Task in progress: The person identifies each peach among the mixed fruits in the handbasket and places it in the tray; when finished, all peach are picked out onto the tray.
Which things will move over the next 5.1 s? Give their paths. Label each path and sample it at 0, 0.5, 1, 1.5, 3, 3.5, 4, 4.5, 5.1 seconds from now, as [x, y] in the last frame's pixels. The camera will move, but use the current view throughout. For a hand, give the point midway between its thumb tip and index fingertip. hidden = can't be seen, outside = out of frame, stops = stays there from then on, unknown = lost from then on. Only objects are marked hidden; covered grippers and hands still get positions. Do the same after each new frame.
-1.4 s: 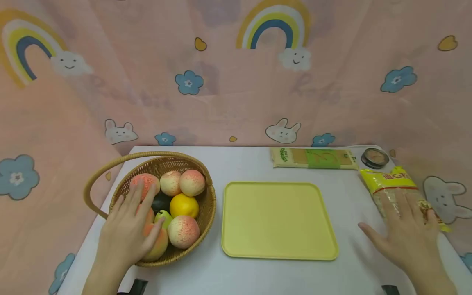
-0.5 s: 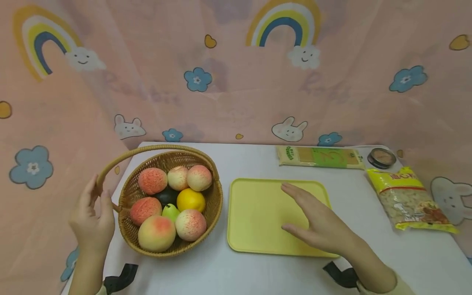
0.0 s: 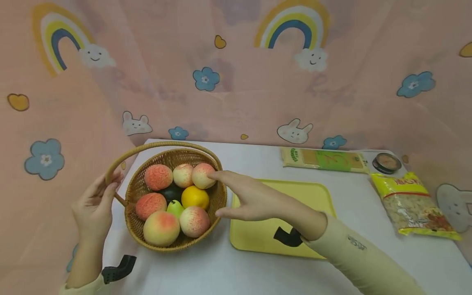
red speckled peach: [159, 177] [159, 177] [158, 177] [156, 178] [258, 183] [254, 186] [254, 186] [251, 182] [251, 182]
right hand: [219, 193] [168, 177] [165, 173] [162, 176] [261, 184] [260, 187] [261, 187] [264, 180] [235, 189]

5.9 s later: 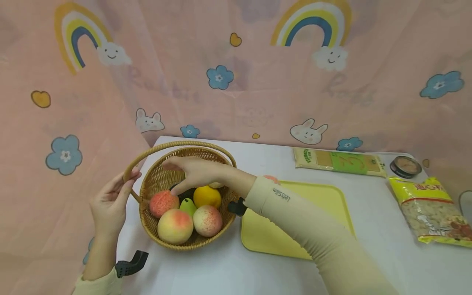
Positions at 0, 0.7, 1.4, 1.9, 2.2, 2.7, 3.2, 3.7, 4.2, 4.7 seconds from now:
red speckled peach: [164, 204] [164, 204] [161, 204] [164, 192] [168, 191] [213, 193] [287, 188] [303, 190] stops
right hand: [175, 179] [171, 196] [169, 203] [172, 192] [176, 191] [221, 192] [292, 189] [308, 189] stops

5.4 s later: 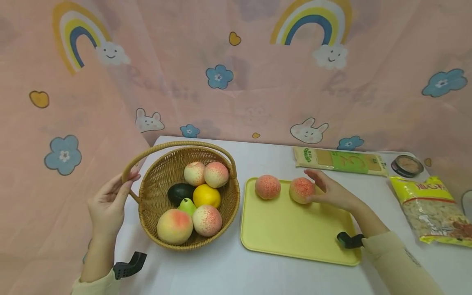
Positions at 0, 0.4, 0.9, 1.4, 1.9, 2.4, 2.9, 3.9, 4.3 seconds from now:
pink and cream peach: [216, 175] [216, 175] [216, 175] [216, 175] [216, 175] [216, 175] [210, 178] [187, 188] [196, 196]
right hand: [310, 183] [302, 181] [268, 191] [212, 186] [193, 162] [215, 175] [221, 175] [198, 185] [207, 195]

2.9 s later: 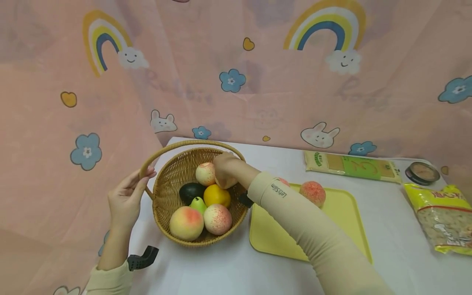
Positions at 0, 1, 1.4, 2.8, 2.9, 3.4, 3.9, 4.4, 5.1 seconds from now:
pink and cream peach: [225, 176] [203, 184] [213, 193] [347, 195] [347, 196] [341, 196] [342, 200] stops
right hand: [232, 176] [210, 184] [219, 194] [347, 191] [347, 192] [342, 194] [343, 198] [346, 189] [291, 195]

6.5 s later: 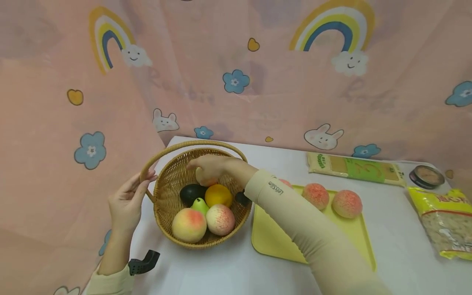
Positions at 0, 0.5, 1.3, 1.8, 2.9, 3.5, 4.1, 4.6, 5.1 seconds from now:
cream and pink speckled peach: [206, 175] [206, 176] [203, 171] [184, 172] [270, 209] [278, 222] [278, 224] [279, 225] [279, 228]
right hand: [202, 174] [205, 175] [205, 171] [192, 173] [273, 207] [283, 222] [284, 224] [284, 223] [279, 213]

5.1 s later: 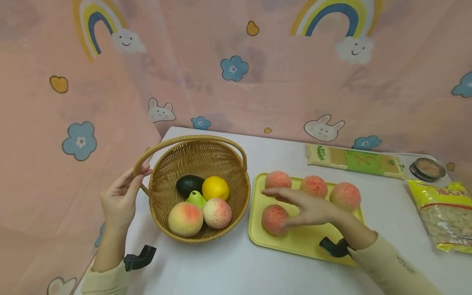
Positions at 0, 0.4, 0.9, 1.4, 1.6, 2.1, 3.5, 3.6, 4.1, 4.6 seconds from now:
large yellow peach with red blush: [185, 219] [185, 219] [185, 219] [185, 219] [186, 221] [181, 217] [276, 199] [286, 202] [312, 217] [313, 224]
right hand: [277, 207] [246, 201] [202, 193] [192, 212] [194, 216] [191, 215] [278, 199] [288, 200] [317, 214] [319, 220]

